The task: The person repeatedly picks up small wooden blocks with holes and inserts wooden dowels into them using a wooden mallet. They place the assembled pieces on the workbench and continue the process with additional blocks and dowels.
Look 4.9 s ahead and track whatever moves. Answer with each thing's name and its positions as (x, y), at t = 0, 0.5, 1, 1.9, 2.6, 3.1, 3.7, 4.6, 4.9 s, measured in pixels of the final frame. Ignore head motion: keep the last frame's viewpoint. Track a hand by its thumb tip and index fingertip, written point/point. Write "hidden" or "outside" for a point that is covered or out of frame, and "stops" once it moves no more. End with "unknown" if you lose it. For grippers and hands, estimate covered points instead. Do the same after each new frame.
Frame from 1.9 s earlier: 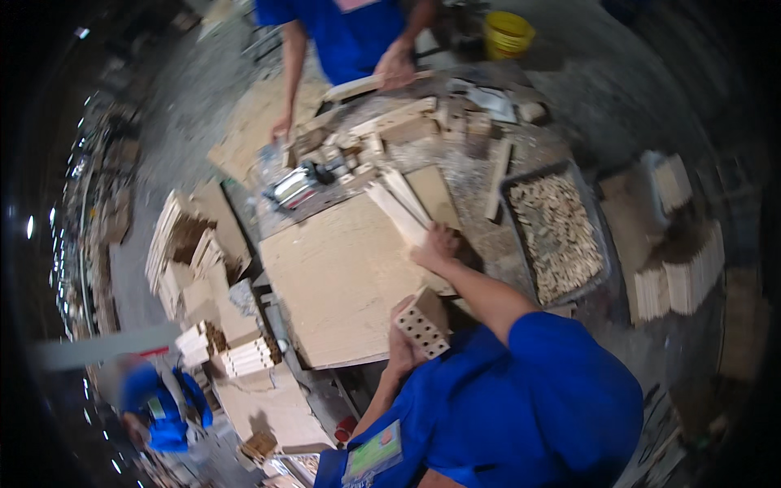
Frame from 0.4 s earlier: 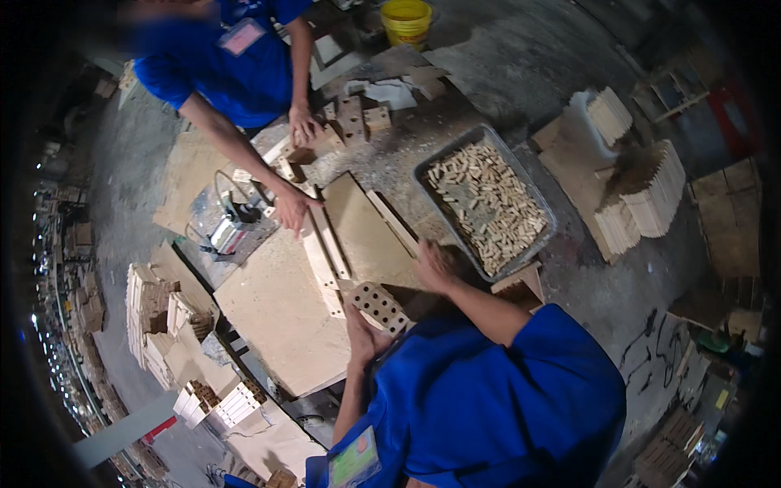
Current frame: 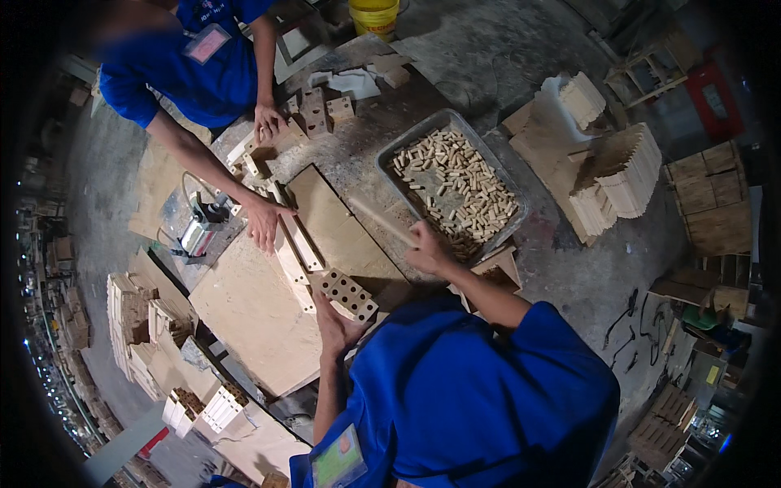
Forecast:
wooden mallet stick: (386, 224) (473, 174) (497, 170) (325, 268) (378, 149) (390, 166) (330, 269) (403, 209) (527, 198)
bundle of drilled wooden blocks: (348, 296) (352, 281) (359, 286) (374, 280) (370, 274) (369, 279) (375, 275) (365, 280) (364, 282)
left hand: (366, 301)/(328, 280) (378, 297)/(334, 266) (386, 299)/(343, 268) (386, 297)/(341, 262) (383, 298)/(342, 263) (383, 301)/(342, 266) (386, 297)/(341, 263) (381, 302)/(336, 267) (381, 301)/(336, 269)
right hand: (409, 242)/(417, 228) (480, 199)/(489, 194) (476, 199)/(477, 197) (366, 257)/(359, 248) (377, 228)/(380, 222) (385, 253)/(383, 242) (350, 267)/(343, 262) (420, 263)/(410, 244) (427, 283)/(417, 267)

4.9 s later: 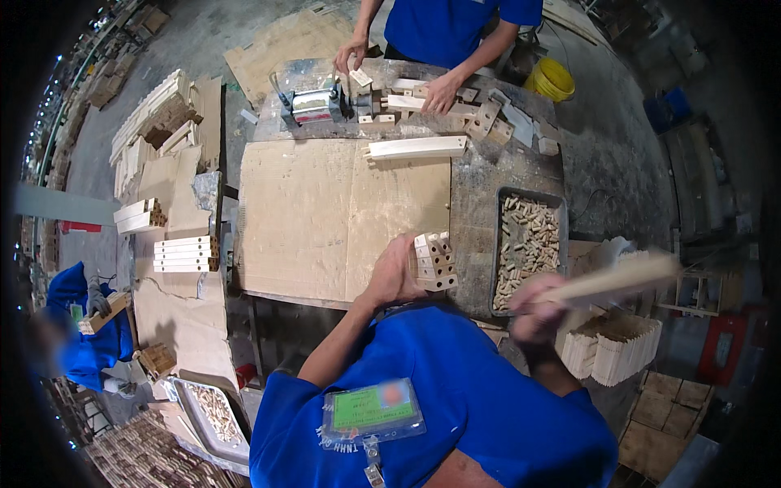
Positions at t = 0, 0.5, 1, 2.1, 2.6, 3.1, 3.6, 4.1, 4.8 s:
wooden mallet stick: (604, 283) (445, 216) (423, 196) (513, 235) (520, 234) (451, 222) (452, 220) (470, 206) (499, 194)
bundle of drilled wooden blocks: (434, 261) (429, 251) (400, 232) (411, 254) (424, 252) (435, 260) stops
left hand: (433, 286)/(423, 234) (431, 279)/(418, 223) (426, 257)/(401, 220) (428, 274)/(415, 242) (442, 273)/(426, 231) (435, 276)/(431, 238) stops
right hand: (521, 289)/(518, 274) (450, 255)/(443, 245) (417, 238)/(410, 224) (501, 258)/(506, 256) (504, 254)/(507, 253) (475, 250)/(478, 239) (471, 257)/(470, 245) (471, 248)/(472, 239) (477, 240)/(471, 237)

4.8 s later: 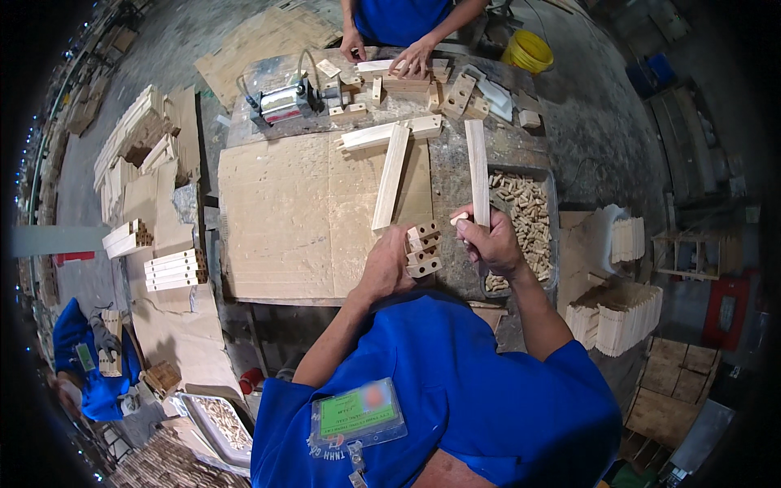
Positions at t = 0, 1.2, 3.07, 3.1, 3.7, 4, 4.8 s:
wooden mallet stick: (478, 174) (417, 210) (398, 235) (398, 235) (393, 240) (518, 108) (450, 183)
bundle of drilled wooden blocks: (422, 250) (425, 252) (430, 251) (430, 251) (431, 252) (411, 239) (387, 229)
left hand: (425, 268)/(415, 226) (424, 267)/(416, 228) (419, 267)/(413, 233) (420, 267)/(413, 234) (420, 265)/(416, 231) (419, 259)/(401, 217) (406, 250)/(384, 207)
right hand: (459, 224)/(454, 221) (441, 230)/(453, 220) (436, 227)/(433, 221) (436, 227)/(433, 222) (433, 225)/(432, 222) (501, 195)/(497, 179) (447, 227)/(447, 225)

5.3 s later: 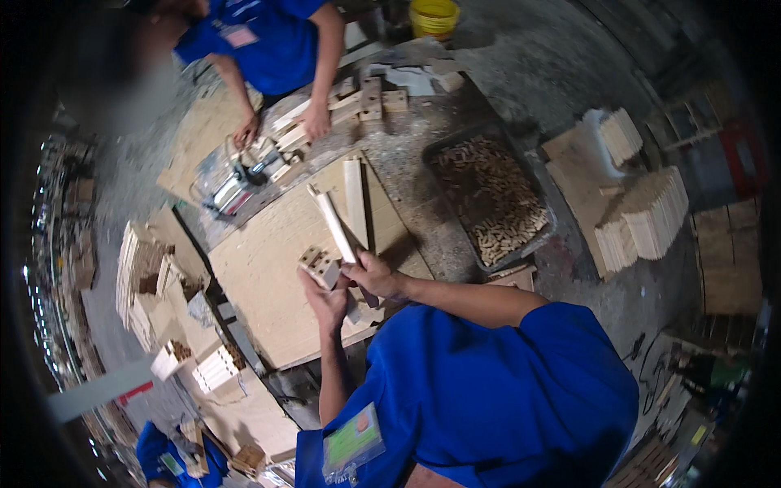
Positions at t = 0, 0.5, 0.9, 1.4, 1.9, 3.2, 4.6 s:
wooden mallet stick: (442, 188) (481, 181) (456, 171) (458, 171) (401, 251) (434, 176) (358, 260)
bundle of drilled wooden blocks: (321, 268) (358, 287) (376, 283) (385, 275) (419, 272) (408, 263) (399, 258)
left hand: (344, 271)/(316, 257) (383, 286)/(355, 264) (397, 284)/(375, 260) (403, 279)/(383, 256) (425, 284)/(411, 253) (419, 278)/(395, 252) (408, 270)/(386, 247)
right hand: (341, 267)/(336, 260) (475, 203)/(482, 203) (455, 193)/(462, 184) (452, 203)/(454, 201) (439, 253)/(436, 248) (426, 231)/(434, 231) (387, 237)/(382, 231)

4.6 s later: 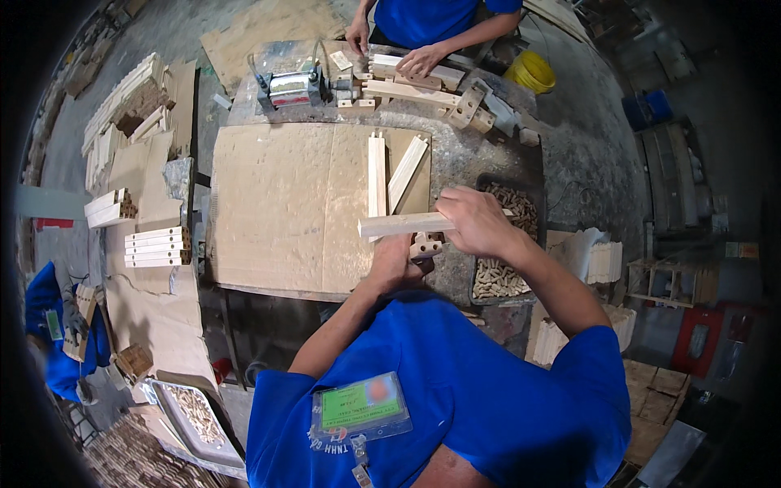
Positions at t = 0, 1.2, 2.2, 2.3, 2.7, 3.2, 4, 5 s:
wooden mallet stick: (406, 224) (410, 211) (516, 247) (501, 240) (478, 234) (512, 225) (411, 233) (475, 192)
bundle of drilled wooden blocks: (426, 245) (377, 233) (314, 186) (310, 182) (315, 215) (397, 250) (434, 265) (433, 258)
doweled wooden rail: hidden hidden (334, 209) (329, 200) (382, 189) (391, 165) stops
left hand: (427, 260)/(421, 229) (387, 250)/(381, 225) (335, 186)/(315, 168) (333, 185)/(316, 165) (337, 211)/(328, 192) (415, 252)/(411, 234) (438, 275)/(439, 255) (442, 266)/(435, 250)
right hand: (447, 222)/(447, 214) (449, 251)/(451, 236) (496, 267)/(502, 270) (489, 264)/(496, 266) (478, 264)/(489, 254) (489, 253)/(488, 251) (462, 268)/(462, 258) (479, 245)/(481, 242)

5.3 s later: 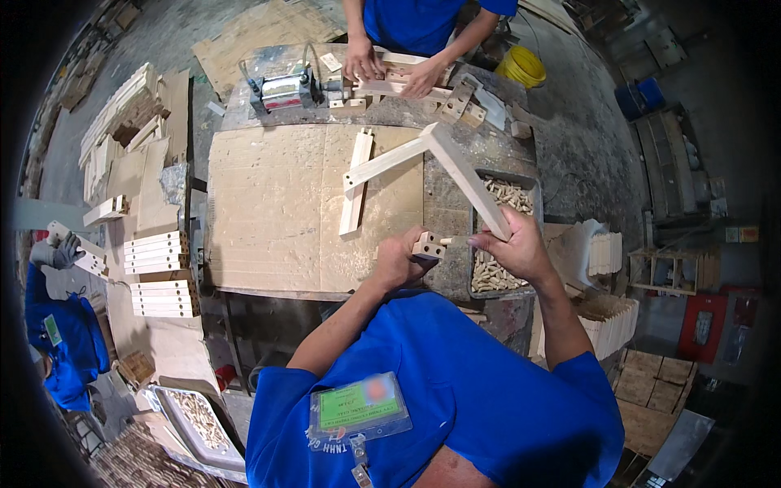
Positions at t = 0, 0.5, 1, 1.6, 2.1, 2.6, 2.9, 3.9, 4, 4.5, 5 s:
wooden mallet stick: (466, 182) (414, 202) (391, 217) (390, 214) (384, 200) (379, 212) (379, 204) (413, 209) (435, 189) (471, 178) (509, 239)
bundle of drilled wooden blocks: (430, 248) (430, 243) (435, 243) (434, 242) (422, 238) (424, 239) (422, 236) (392, 227) (388, 230) (394, 217) (354, 147)
left hand: (436, 257)/(429, 241) (438, 253)/(431, 234) (436, 253)/(432, 238) (441, 249)/(433, 231) (434, 249)/(426, 225) (434, 247)/(426, 226) (433, 243)/(424, 223) (408, 230)/(395, 221) (404, 230)/(392, 221) (408, 225)/(392, 208) (376, 175)/(371, 158)
right hand: (473, 238)/(480, 228) (455, 237)/(460, 225) (446, 233)/(455, 227) (442, 232)/(450, 222) (430, 227)/(438, 215) (429, 228)/(438, 217) (425, 227)/(434, 215) (438, 252)/(445, 232) (452, 246)/(458, 224) (477, 231)/(479, 224) (501, 270)/(501, 273)

